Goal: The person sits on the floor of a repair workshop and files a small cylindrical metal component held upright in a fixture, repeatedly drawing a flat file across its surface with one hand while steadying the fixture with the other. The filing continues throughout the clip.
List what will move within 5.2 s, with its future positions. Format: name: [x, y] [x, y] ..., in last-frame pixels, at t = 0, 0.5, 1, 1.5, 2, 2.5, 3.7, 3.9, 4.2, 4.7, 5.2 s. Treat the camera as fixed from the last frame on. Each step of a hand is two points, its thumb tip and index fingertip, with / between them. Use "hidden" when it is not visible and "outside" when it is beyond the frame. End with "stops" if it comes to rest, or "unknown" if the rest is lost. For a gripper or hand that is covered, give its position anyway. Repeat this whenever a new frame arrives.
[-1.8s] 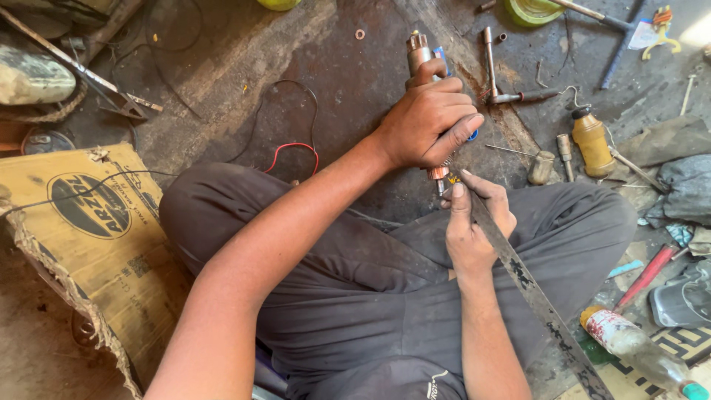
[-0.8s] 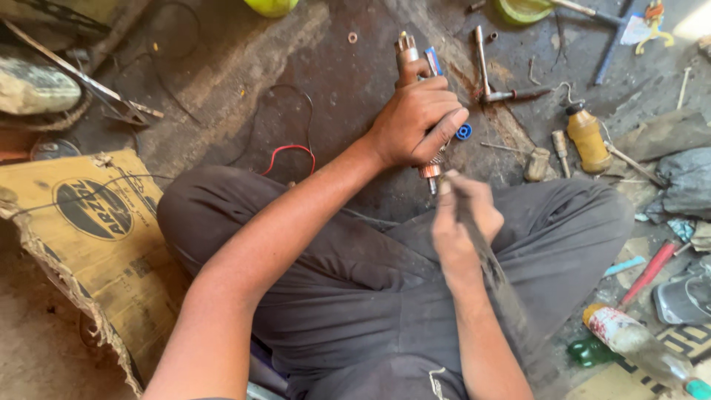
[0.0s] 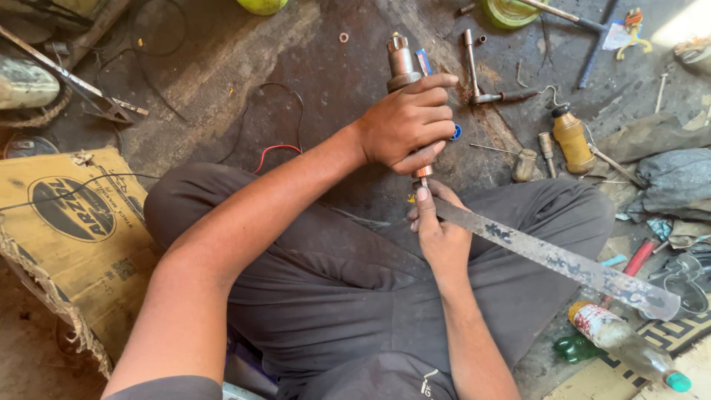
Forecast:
long flat metal file blade: [544, 254] [524, 284] [494, 278] [551, 274] [539, 277] [496, 280] [530, 282] [524, 280] [496, 278] [526, 269] [522, 281]
left hand: [439, 150]/[444, 137] [457, 133]/[452, 127] [457, 133]/[454, 126] [443, 139]/[441, 124] [441, 138]/[439, 123] [440, 147]/[440, 128] [430, 159]/[442, 134] [431, 160]/[440, 135] [434, 158]/[439, 135] [434, 160]/[442, 131] [434, 163]/[444, 130]
right hand: [421, 189]/[419, 183] [442, 182]/[450, 167] [442, 177]/[448, 167] [466, 174]/[469, 160] [449, 175]/[452, 164] [444, 177]/[450, 167] [445, 180]/[450, 166] [447, 180]/[450, 166] [442, 177]/[447, 165] [462, 175]/[468, 161] [445, 175]/[450, 165]

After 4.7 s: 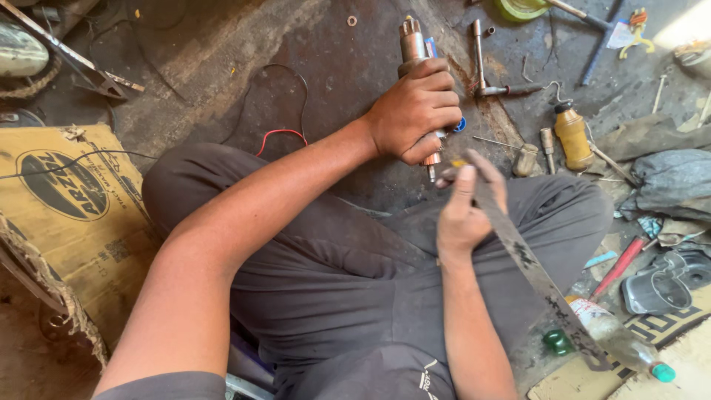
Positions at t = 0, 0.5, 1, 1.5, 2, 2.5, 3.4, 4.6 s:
long flat metal file blade: [527, 261] [522, 273] [479, 268] [514, 273] [520, 270] [488, 268] [471, 271] [547, 269]
right hand: [467, 167]/[472, 153] [450, 166]/[454, 156] [444, 166]/[451, 154] [452, 178]/[470, 164] [452, 172]/[458, 164] [447, 171]/[455, 161] [446, 171]/[454, 160] [453, 166]/[457, 161]

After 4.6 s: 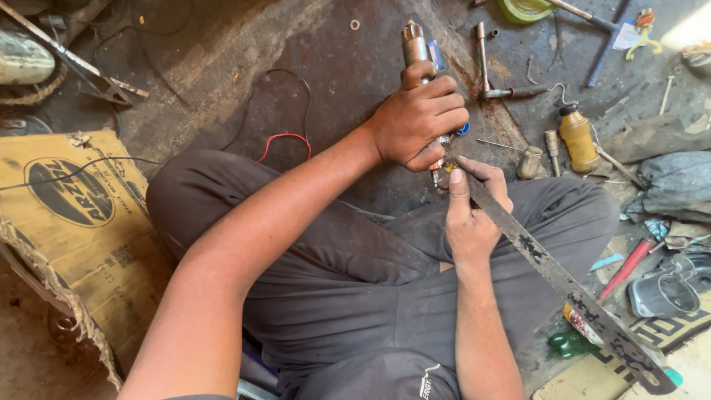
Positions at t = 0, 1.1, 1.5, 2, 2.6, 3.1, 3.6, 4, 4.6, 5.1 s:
long flat metal file blade: [552, 274] [526, 286] [543, 282] [529, 278] [500, 266] [571, 263] [549, 273] [493, 275] [477, 273] [491, 277]
right hand: [457, 170]/[461, 164] [446, 188]/[451, 180] [459, 178]/[467, 172] [450, 173]/[454, 166] [445, 157]/[452, 153] [462, 172]/[472, 156] [454, 170]/[456, 158] [447, 168]/[451, 158] stops

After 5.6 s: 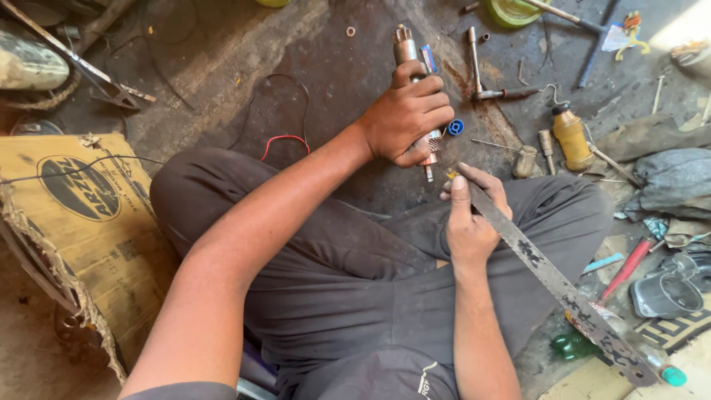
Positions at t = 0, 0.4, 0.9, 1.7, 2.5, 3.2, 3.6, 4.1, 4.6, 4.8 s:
long flat metal file blade: [545, 272] [526, 268] [511, 263] [500, 267] [547, 259] [524, 267] [509, 269] [506, 270] [489, 270] [494, 268]
left hand: [436, 158]/[442, 121] [441, 156]/[445, 120] [441, 158]/[445, 126] [439, 158]/[444, 124] [444, 141]/[442, 120] [439, 153]/[442, 122] stops
right hand: [457, 177]/[461, 168] [449, 171]/[454, 162] [446, 170]/[451, 162] [444, 168]/[449, 158] [452, 169]/[461, 157] [445, 166]/[451, 159] [447, 167]/[452, 159] [446, 168]/[451, 162] stops

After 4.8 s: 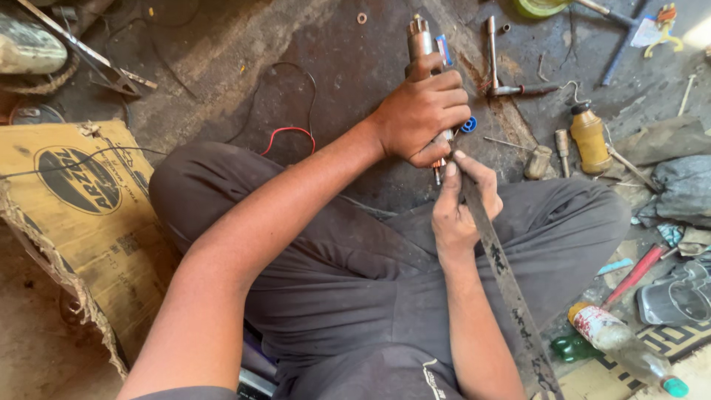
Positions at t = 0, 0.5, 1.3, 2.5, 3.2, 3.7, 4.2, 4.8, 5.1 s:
long flat metal file blade: [502, 271] [545, 276] [532, 274] [538, 278] [490, 276] [485, 274] [548, 279] [560, 276] [534, 274]
right hand: [452, 167]/[459, 159] [461, 170]/[468, 164] [458, 169]/[466, 163] [459, 170]/[468, 164] [453, 170]/[459, 161] [453, 170]/[458, 162] [466, 178]/[474, 170] [461, 166]/[467, 160] [459, 165]/[465, 159]

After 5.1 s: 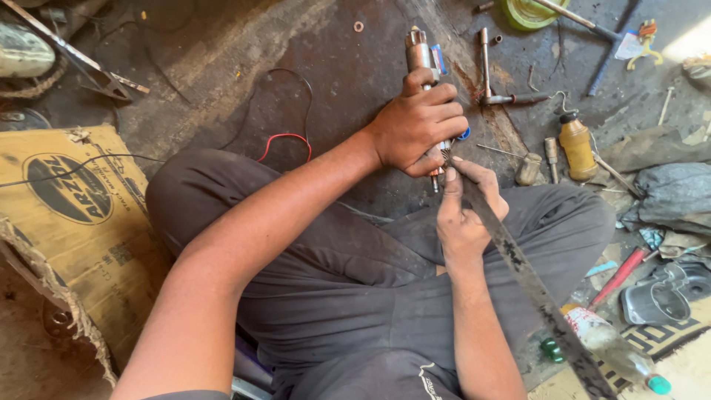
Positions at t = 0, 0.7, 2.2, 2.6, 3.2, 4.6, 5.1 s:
long flat metal file blade: [527, 278] [500, 283] [489, 285] [481, 283] [488, 278] [483, 278] [486, 287]
left hand: [447, 162]/[455, 129] [446, 161]/[453, 129] [443, 156]/[443, 132] [450, 151]/[445, 133] [457, 145]/[448, 132] [452, 146]/[447, 132] [449, 149]/[446, 130]

